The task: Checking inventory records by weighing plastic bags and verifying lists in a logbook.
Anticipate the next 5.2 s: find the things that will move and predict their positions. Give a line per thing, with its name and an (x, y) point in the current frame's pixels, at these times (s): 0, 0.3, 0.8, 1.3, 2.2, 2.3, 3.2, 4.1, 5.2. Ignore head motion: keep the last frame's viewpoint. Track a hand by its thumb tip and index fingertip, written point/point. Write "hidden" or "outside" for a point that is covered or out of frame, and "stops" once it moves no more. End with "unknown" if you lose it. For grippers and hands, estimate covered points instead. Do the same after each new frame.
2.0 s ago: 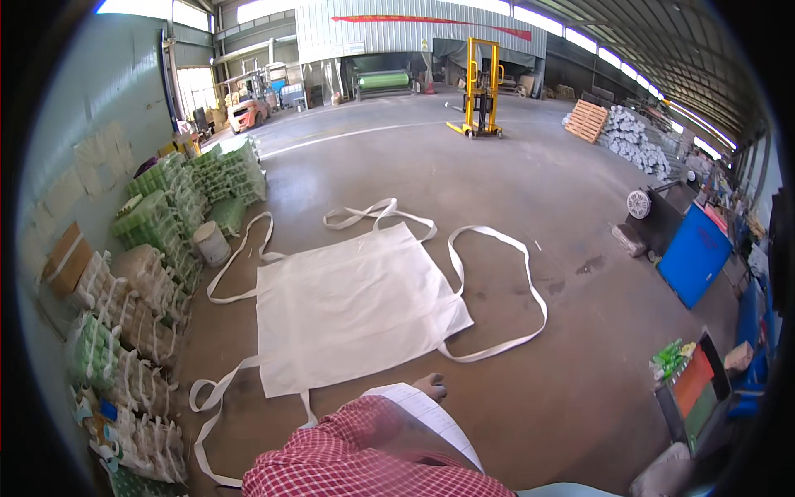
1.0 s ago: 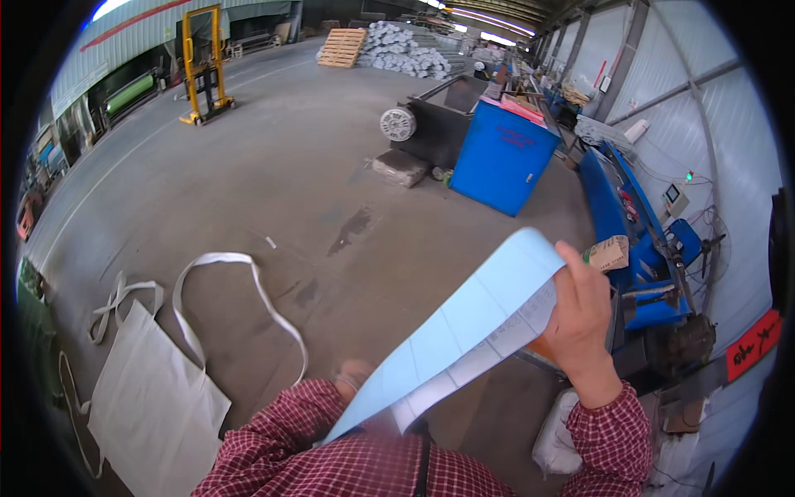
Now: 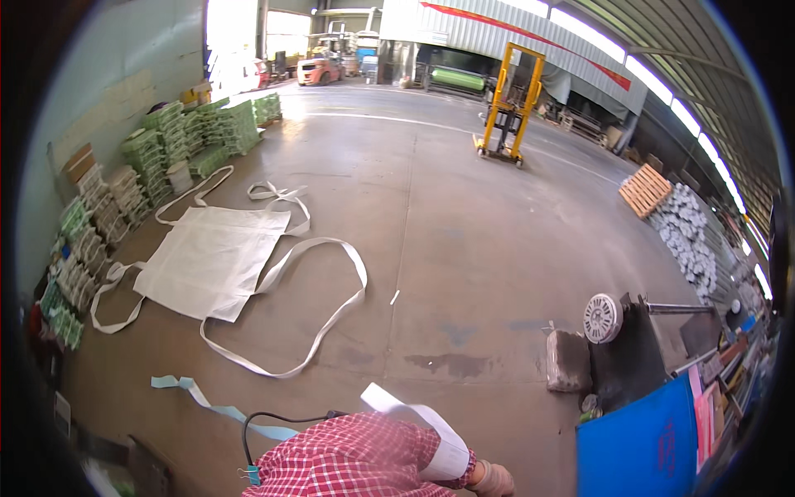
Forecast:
long white label strip with blue backing: (435, 435) (482, 454) (553, 448) (610, 433) (635, 461) (634, 461) (634, 462) (662, 446) (665, 418)
left hand: outside (558, 480)/(558, 479) (611, 464)/(609, 461) (643, 459)/(640, 455) (643, 457)/(638, 453) (642, 458)/(636, 453) (640, 460)/(634, 454) (670, 415)/(663, 411) (695, 382)/(689, 377)

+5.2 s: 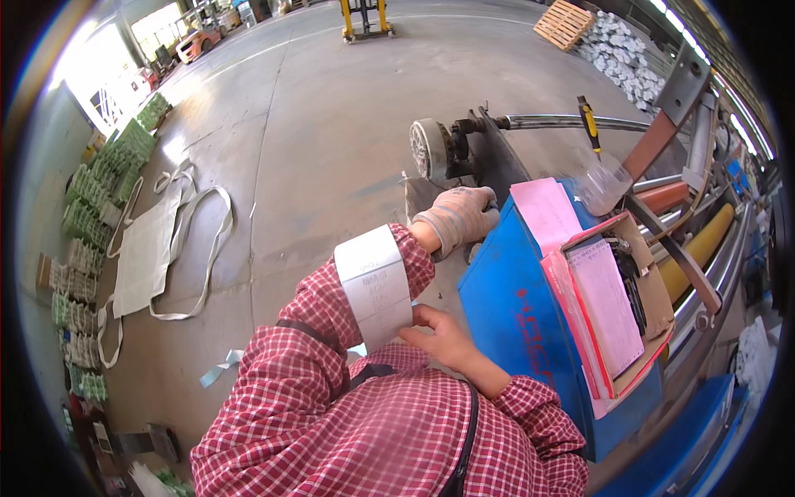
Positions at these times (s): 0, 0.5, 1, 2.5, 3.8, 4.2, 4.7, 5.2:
long white label strip with blue backing: (375, 286) (392, 298) (421, 307) (385, 193) (287, 186) (308, 217) (349, 187) (370, 225)
left hand: (495, 211)/(489, 202) (444, 290)/(452, 271) (422, 302)/(435, 298) (296, 243)/(303, 254) (207, 111)/(239, 92) (156, 126)/(180, 112) (159, 167)/(176, 158) (409, 302)/(418, 303)
right hand: (400, 333)/(397, 321) (440, 289)/(432, 287) (442, 290)/(441, 266) (484, 253)/(472, 255) (471, 364)/(460, 357) (456, 369)/(442, 362) (536, 243)/(538, 228) (461, 254)/(465, 237)

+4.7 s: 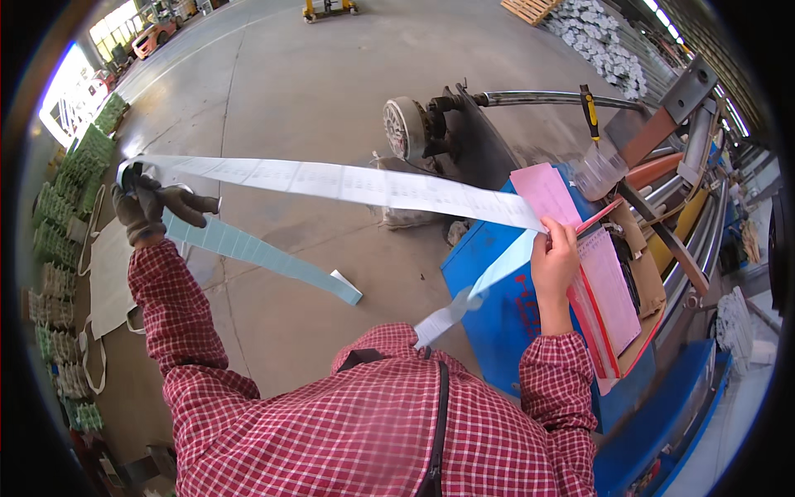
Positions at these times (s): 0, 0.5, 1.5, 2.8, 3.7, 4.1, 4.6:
long white label strip with blue backing: (348, 184) (364, 220) (350, 218) (288, 126) (303, 185) (279, 114) (290, 175)
left hand: (119, 179)/(137, 165) (411, 298)/(417, 296) (328, 227)/(359, 224) (129, 55)/(189, 30) (97, 138)/(101, 104) (183, 42)/outside (170, 70)/(210, 58)
right hand: (544, 234)/(545, 219) (464, 246)/(468, 228) (409, 275)/(409, 272) (425, 271)/(428, 268) (498, 274)/(502, 283) (400, 241)/(401, 184) (399, 247)/(388, 246)

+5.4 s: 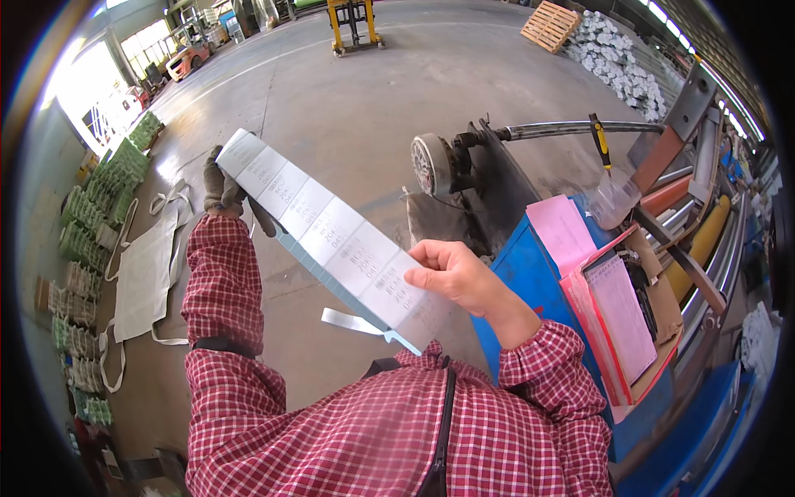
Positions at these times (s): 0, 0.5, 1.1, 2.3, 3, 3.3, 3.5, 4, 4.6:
long white label strip with blue backing: (325, 230) (326, 238) (316, 256) (442, 346) (445, 336) (437, 325) (438, 316) (451, 327) (467, 293)
left hand: (221, 145)/(246, 137) (205, 173)/(223, 165) (188, 199)/(198, 189) (436, 326)/(441, 322) (428, 311)/(434, 311) (415, 305)/(419, 305) (412, 296)/(418, 296) (406, 272)/(414, 273) (461, 315)/(464, 274)
right hand: (407, 275)/(401, 272) (403, 272)/(403, 271) (398, 278)/(410, 280) (433, 311)/(447, 316) (437, 293)/(449, 311) (442, 289)/(457, 308) (449, 279)/(460, 301) (450, 288)/(441, 294) (489, 269)/(475, 274)

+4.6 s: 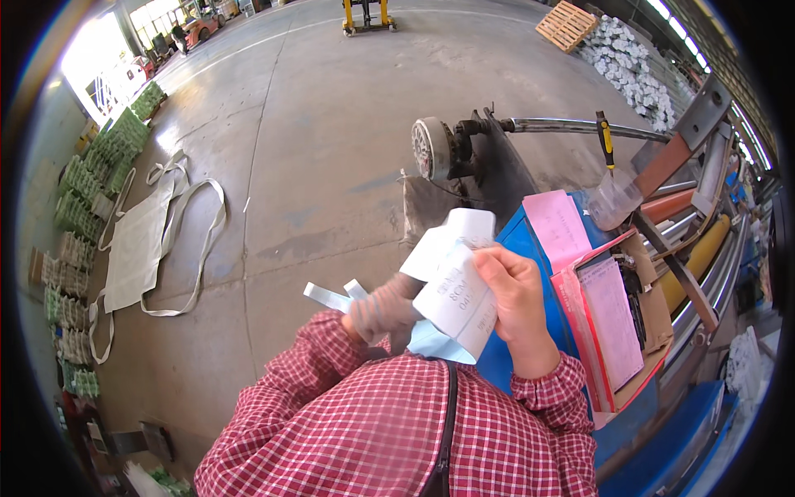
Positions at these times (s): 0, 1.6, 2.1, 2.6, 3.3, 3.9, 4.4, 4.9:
long white label strip with blue backing: (453, 280) (438, 278) (450, 317) (425, 315) (284, 325) (219, 322) (178, 265) (120, 323)
left hand: (446, 302)/(453, 259) (423, 240)/(421, 223) (432, 295)/(431, 293) (431, 344)/(420, 342) (234, 421)/(231, 420) (188, 484)/(187, 484) (147, 457)/(155, 465) (137, 368)/(133, 360)
right hand: (478, 256)/(463, 260) (513, 331)/(511, 318) (495, 326)/(494, 316) (439, 292)/(406, 296) (359, 237)/(336, 227) (336, 140)/(326, 138) (208, 161)/(207, 156) (122, 310)/(118, 310)

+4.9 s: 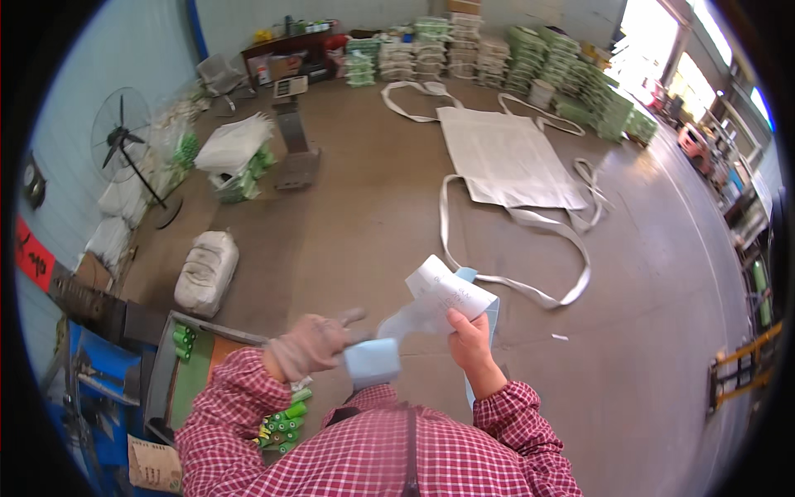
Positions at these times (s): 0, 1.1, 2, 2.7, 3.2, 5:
long white label strip with blue backing: (429, 304) (314, 132) (253, 112) (247, 95) (260, 78) (289, 77)
left hand: (353, 354)/(366, 334) (267, 170)/(270, 178) (207, 139)/(207, 151) (209, 127)/(207, 134) (251, 81)/(255, 79) (218, 107)/(217, 110)
right hand: (451, 312)/(450, 289) (365, 108)/(354, 112) (293, 90)/(292, 91) (271, 76)/(269, 76) (268, 79)/(268, 75) (344, 61)/(346, 62)

